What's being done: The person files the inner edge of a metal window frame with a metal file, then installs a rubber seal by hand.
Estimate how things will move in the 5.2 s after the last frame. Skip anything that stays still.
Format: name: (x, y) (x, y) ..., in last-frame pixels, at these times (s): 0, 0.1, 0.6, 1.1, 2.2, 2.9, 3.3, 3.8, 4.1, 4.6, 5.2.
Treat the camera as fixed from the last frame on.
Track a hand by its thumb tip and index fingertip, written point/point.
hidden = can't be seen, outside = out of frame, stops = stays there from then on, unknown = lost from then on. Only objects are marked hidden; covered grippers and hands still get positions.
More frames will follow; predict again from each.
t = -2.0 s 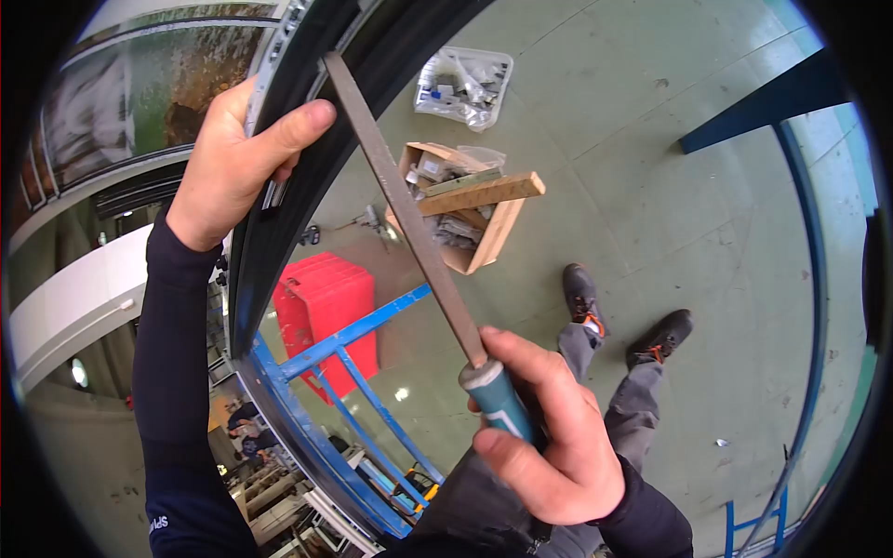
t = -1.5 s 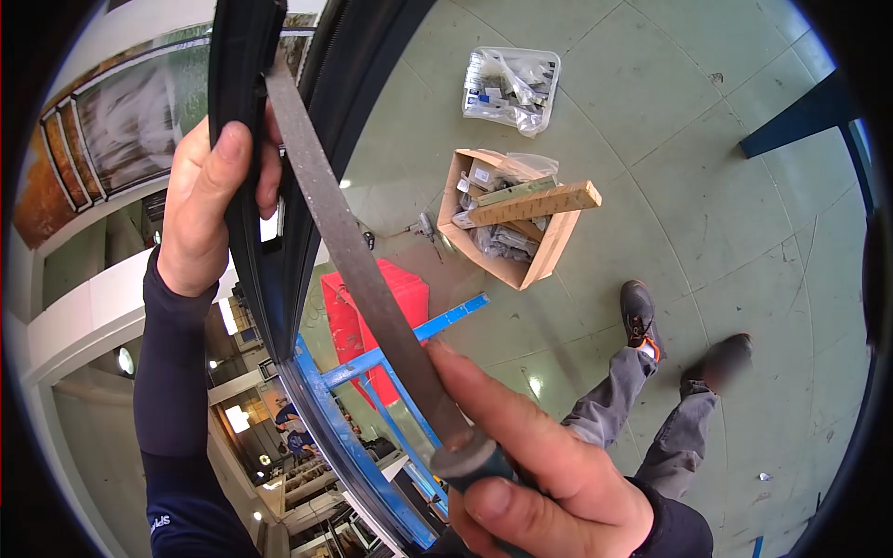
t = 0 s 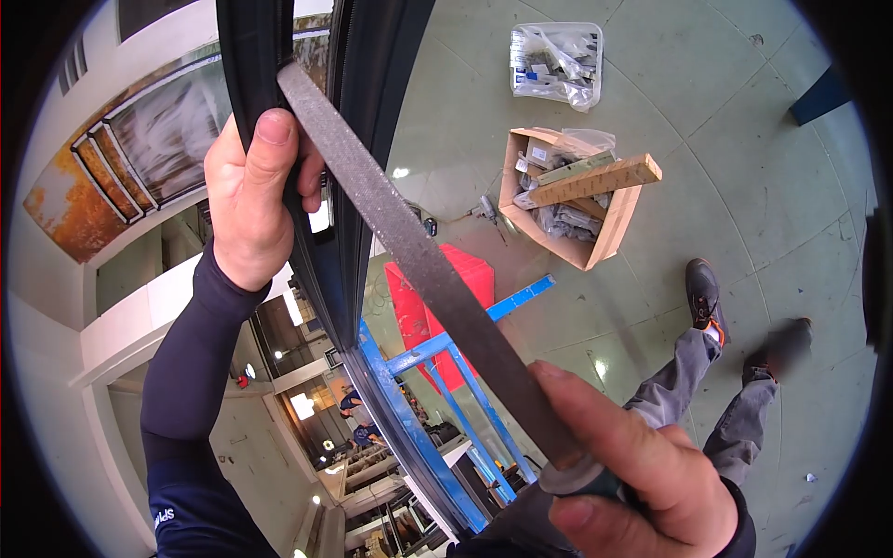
flat metal file with teal handle: (444, 293) (442, 296) (443, 300) (368, 262) (306, 132) (308, 150) (322, 162) (297, 111) (618, 451) (805, 477) (804, 417)
left hand: (262, 116)/(315, 112) (264, 114)/(317, 111) (272, 110)/(313, 125) (244, 107)/(308, 103) (224, 100)/(316, 116) (219, 111)/(322, 113) (223, 110)/(321, 109) (226, 113)/(321, 108) (212, 140)/(282, 107) (189, 108)/(246, 73) (258, 86)/(293, 53)
right hand: (563, 505)/(546, 373) (552, 514)/(538, 385) (567, 547)/(560, 413) (454, 498)/(430, 267) (332, 304)/(366, 116) (318, 299)/(362, 122) (337, 334)/(371, 125) (338, 275)/(353, 94) outside (741, 555)/(794, 504) (729, 540)/(738, 526)

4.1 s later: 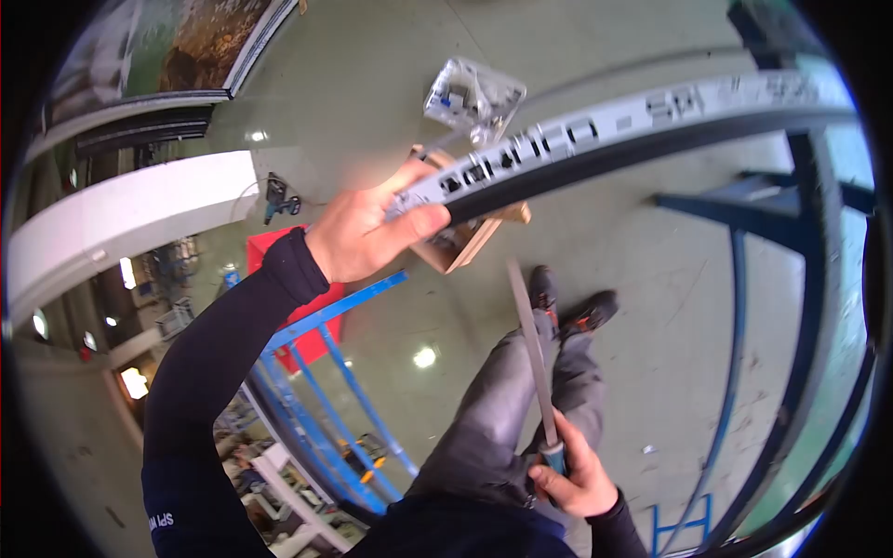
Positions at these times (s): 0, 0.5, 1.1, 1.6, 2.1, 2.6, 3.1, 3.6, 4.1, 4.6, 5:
flat metal file with teal handle: (537, 365) (631, 406) (622, 378) (615, 357) (612, 359) (609, 360) (536, 328) (559, 309) (526, 275) (550, 225) (557, 261)
left hand: (446, 217)/(440, 189) (419, 172)/(445, 165) (429, 164)/(457, 158) (456, 136)/(466, 144) (515, 133)/(513, 162) (446, 78)/(453, 103) (516, 208)/(485, 177) (506, 194)/(479, 182) (477, 182)/(472, 184) (487, 184)/(487, 180) (484, 182)/(479, 189)
right hand: (533, 475)/(546, 414) (604, 446)/(629, 422) (591, 441)/(594, 438) (590, 427)/(589, 424) (586, 410)/(582, 406) (582, 415)/(590, 399) (558, 424)/(571, 374) (559, 394)/(585, 336) (546, 377)/(536, 298) (555, 325)/(560, 230) (564, 357)/(568, 287)

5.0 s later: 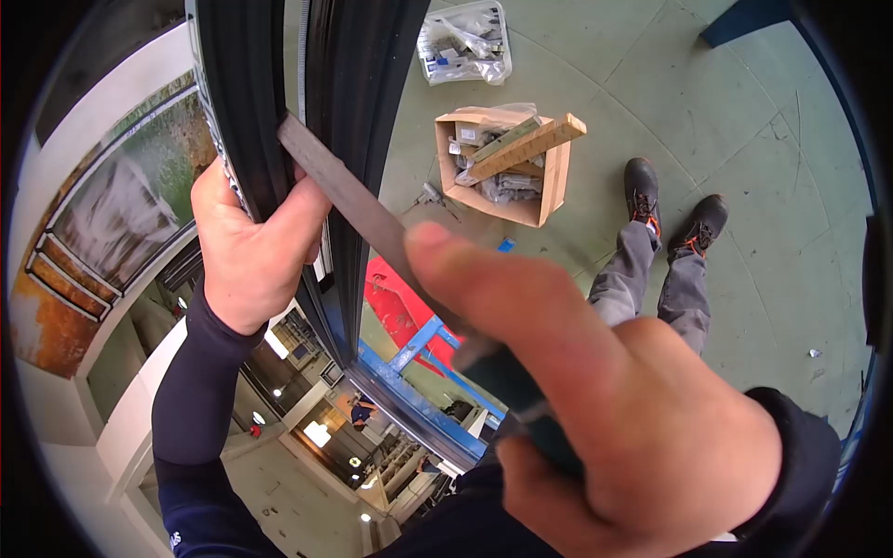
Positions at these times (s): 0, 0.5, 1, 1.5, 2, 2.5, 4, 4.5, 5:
flat metal file with teal handle: (398, 248) (361, 216) (331, 199) (384, 264) (446, 325) (448, 278) (413, 238) (351, 189) (451, 282)
left hand: (321, 166)/(317, 181) (322, 171)/(318, 177) (319, 160)/(316, 173) (326, 162)/(318, 177) (308, 174)/(294, 153) (301, 169)/(294, 134) (311, 153)/(313, 165) (312, 155)/(314, 167) (304, 154)/(309, 161)
right hand: (520, 439)/(430, 308) (490, 426)/(511, 388) (456, 427)/(408, 324) (515, 446)/(438, 313) (622, 467)/(606, 404) (623, 406)/(579, 324) (521, 376)/(420, 198) (487, 340)/(388, 182) (576, 444)/(510, 295)

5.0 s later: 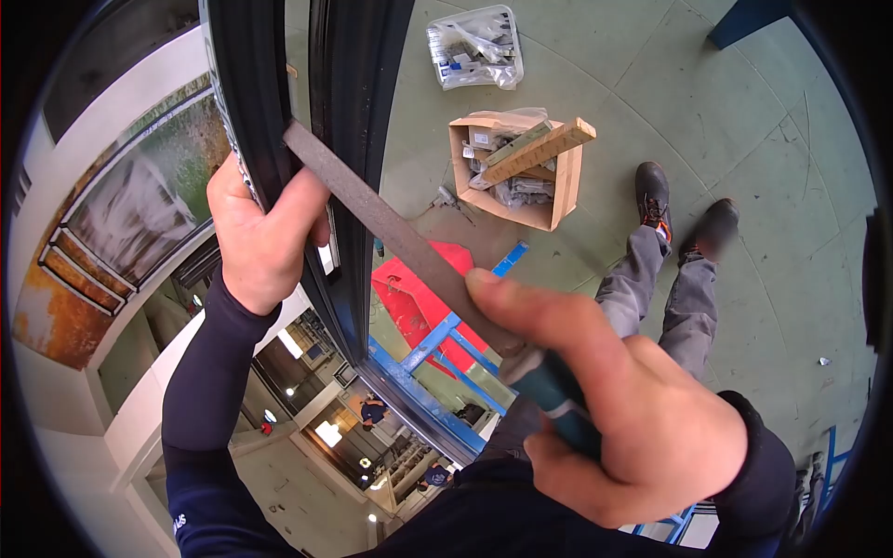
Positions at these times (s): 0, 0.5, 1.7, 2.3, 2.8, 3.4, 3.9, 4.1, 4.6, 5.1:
flat metal file with teal handle: (435, 272) (377, 219) (369, 189) (342, 163) (391, 202) (357, 173) (408, 226) (485, 303) hidden hidden
left hand: (313, 159)/(318, 165) (310, 149)/(301, 126) (323, 155)/(314, 140) (316, 157)/(310, 143) (314, 160)/(309, 149) (312, 158)/(303, 145) (315, 159)/(307, 144) (317, 155)/(308, 144) (203, 166)/(300, 127) (235, 196)/(281, 122)
right hand: (555, 432)/(483, 282) (486, 394)/(399, 190) (496, 399)/(391, 180) (426, 387)/(365, 207) (482, 417)/(386, 208) (454, 372)/(355, 169) (505, 419)/(417, 224) (619, 510)/(586, 379) (691, 349)/(707, 329) (684, 331)/(705, 310)

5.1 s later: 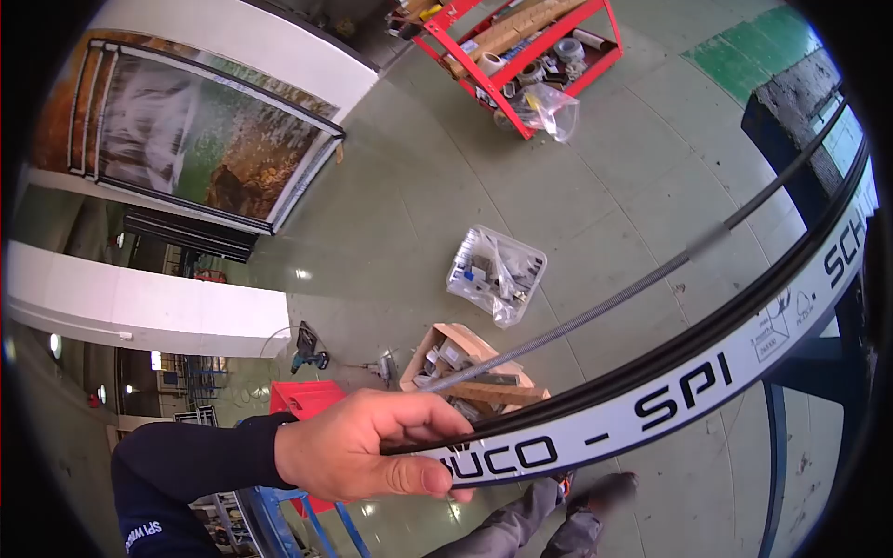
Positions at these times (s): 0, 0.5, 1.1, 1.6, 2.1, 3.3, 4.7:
flat metal file with teal handle: hidden hidden (599, 537) (592, 541) (577, 527) (466, 551) (469, 529)
left hand: (435, 493)/(472, 436) (448, 465)/(427, 343) (397, 447)/(442, 391) (416, 458)/(483, 396) (411, 453)/(438, 416) (424, 474)/(416, 466) (417, 457)/(410, 457)
right hand: outside/(587, 556) outside outside outside outside outside outside

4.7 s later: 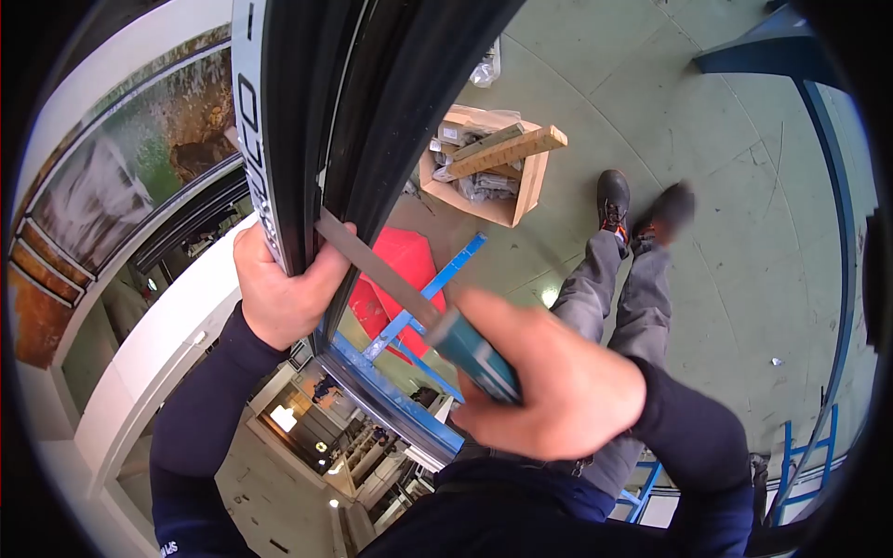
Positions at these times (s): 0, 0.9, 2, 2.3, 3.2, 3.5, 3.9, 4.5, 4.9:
flat metal file with teal handle: (405, 296) (372, 283) (342, 254) (351, 261) (504, 332) (449, 348) (439, 352) (373, 284) (378, 293)
left hand: (340, 231)/(330, 235) (344, 224)/(325, 248) (344, 228)/(330, 241) (346, 228)/(334, 239) (338, 235)/(323, 237) (332, 293)/(319, 225) (348, 286)/(311, 224) (345, 240)/(329, 251) (343, 238)/(331, 252)
right hand: (454, 395)/(443, 342) (442, 395)/(429, 340) (406, 371)/(402, 308) (426, 388)/(415, 327) (581, 458)/(574, 407) (539, 452)/(536, 393) (506, 441)/(489, 369) (442, 376)/(427, 314) (448, 386)/(437, 325)

